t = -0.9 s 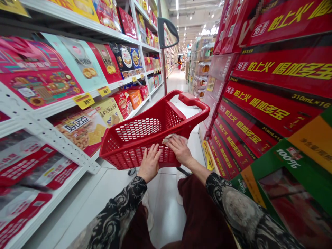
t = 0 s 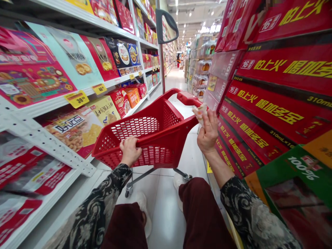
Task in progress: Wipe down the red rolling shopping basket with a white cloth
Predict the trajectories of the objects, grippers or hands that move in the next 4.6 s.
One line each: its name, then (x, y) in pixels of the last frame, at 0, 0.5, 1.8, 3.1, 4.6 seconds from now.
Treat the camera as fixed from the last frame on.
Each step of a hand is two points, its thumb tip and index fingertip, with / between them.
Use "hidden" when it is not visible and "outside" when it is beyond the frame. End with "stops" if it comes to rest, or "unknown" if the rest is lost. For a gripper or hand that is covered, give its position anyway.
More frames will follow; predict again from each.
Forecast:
white cloth: (200, 113) (175, 145) (168, 145) (176, 129) (145, 139)
left hand: (139, 147)/(140, 142) (145, 142)/(144, 133) (156, 162)/(156, 149) (157, 156)/(155, 145) (141, 163)/(138, 147)
right hand: (204, 127)/(202, 113) (179, 143)/(179, 141) (174, 146)/(167, 144) (178, 134)/(172, 127) (147, 145)/(139, 139)

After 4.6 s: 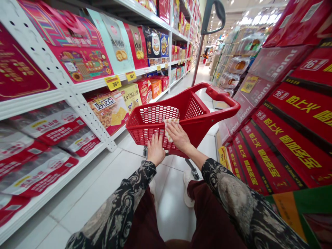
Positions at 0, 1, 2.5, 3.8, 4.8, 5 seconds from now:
white cloth: (170, 129) (158, 139) (144, 139) (170, 139) (189, 124) (198, 130)
left hand: (162, 150)/(162, 135) (148, 153)/(146, 138) (137, 154)/(135, 140) (161, 151)/(162, 136) (177, 147)/(178, 131) (179, 150)/(182, 134)
right hand: (172, 134)/(165, 127) (160, 147)/(155, 143) (145, 148)/(141, 144) (170, 146)/(165, 141) (190, 132)/(183, 125) (201, 139)/(194, 133)

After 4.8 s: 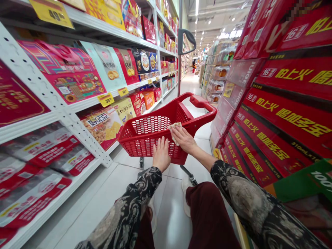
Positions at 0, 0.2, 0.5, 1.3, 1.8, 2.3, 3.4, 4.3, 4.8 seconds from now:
red rolling shopping basket: (165, 131) (165, 131) (162, 130) (162, 134) (164, 134) (177, 127) (184, 127) (183, 129) (182, 129)
white cloth: (175, 131) (185, 136) (188, 134) (205, 119) (208, 114) (184, 134) (195, 136) (188, 151) (176, 151)
left hand: (167, 155)/(167, 140) (169, 157)/(170, 142) (171, 151)/(172, 136) (141, 152)/(144, 138) (143, 159)/(144, 142) (166, 162)/(166, 144) (166, 156)/(170, 142) (163, 159)/(165, 143) (160, 158)/(161, 143)
right hand: (177, 139)/(170, 133) (189, 144)/(182, 139) (193, 140)/(185, 134) (210, 119)/(203, 114) (210, 113)/(206, 112) (186, 134)/(183, 132) (196, 138)/(192, 135) (191, 155)/(187, 145) (180, 154)/(174, 145)

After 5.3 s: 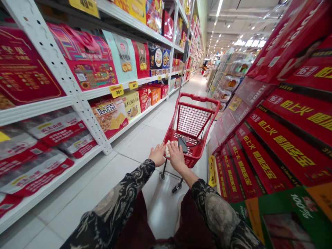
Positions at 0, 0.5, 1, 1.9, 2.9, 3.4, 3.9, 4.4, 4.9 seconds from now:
white cloth: (168, 149) (175, 153) (183, 155) (167, 147) (176, 165) (180, 163) (181, 166) (175, 162) (168, 163)
left hand: (163, 160)/(167, 146) (166, 159)/(168, 146) (165, 161)/(170, 146) (159, 167)/(159, 151) (168, 178)/(174, 163) (172, 179)/(177, 164) (169, 176)/(174, 161) (166, 171)/(170, 157) (161, 169)/(162, 154)
right hand: (171, 154)/(168, 145) (179, 157)/(175, 148) (186, 157)/(182, 149) (167, 156)/(163, 149) (177, 171)/(173, 164) (182, 171)/(178, 164) (184, 170)/(180, 162) (178, 168)/(174, 160) (169, 166)/(164, 159)

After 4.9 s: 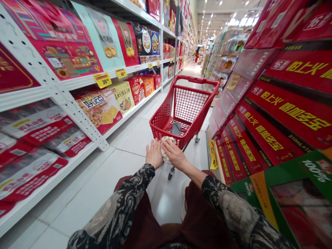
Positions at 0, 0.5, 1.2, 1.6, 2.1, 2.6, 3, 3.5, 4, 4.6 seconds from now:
red rolling shopping basket: (179, 118) (179, 116) (181, 115) (179, 116) (172, 114) (166, 114) (166, 115) (167, 115) stops
white cloth: (167, 148) (167, 132) (182, 135) (195, 134) (185, 137) (197, 133) (196, 135) (194, 134) (182, 140) (177, 138)
left hand: (159, 155)/(160, 141) (157, 141)/(158, 128) (168, 137)/(169, 130) (172, 142)/(175, 132) (176, 146)/(180, 133) (174, 139)/(179, 126) (177, 140)/(182, 127) (174, 145)/(176, 131) (174, 153)/(177, 139) (178, 139)/(177, 137)
right hand: (168, 151)/(162, 145) (169, 141)/(164, 133) (187, 137)/(182, 129) (200, 136)/(195, 128) (188, 139)/(183, 132) (199, 135)/(194, 129) (198, 137)/(193, 132) (198, 139)/(193, 130) (184, 149)/(177, 144) (180, 141)/(177, 131)

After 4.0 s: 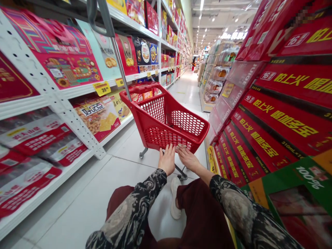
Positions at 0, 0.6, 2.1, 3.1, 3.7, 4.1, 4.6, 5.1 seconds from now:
white cloth: (181, 147) (175, 145) (174, 147) (180, 143) (174, 146) (169, 138) (161, 132) hidden
left hand: (173, 161)/(176, 146) (176, 146)/(175, 144) (173, 149)/(175, 148) (169, 154)/(170, 145) (163, 153)/(165, 143) (161, 153)/(163, 142) (155, 150)/(155, 139) (150, 149)/(151, 137)
right hand: (182, 157)/(176, 151) (178, 148)/(175, 138) (174, 156)/(167, 152) (177, 152)/(172, 147) (173, 155)/(168, 151) (169, 146)/(164, 141) (162, 140)/(156, 135) (161, 146)/(155, 142)

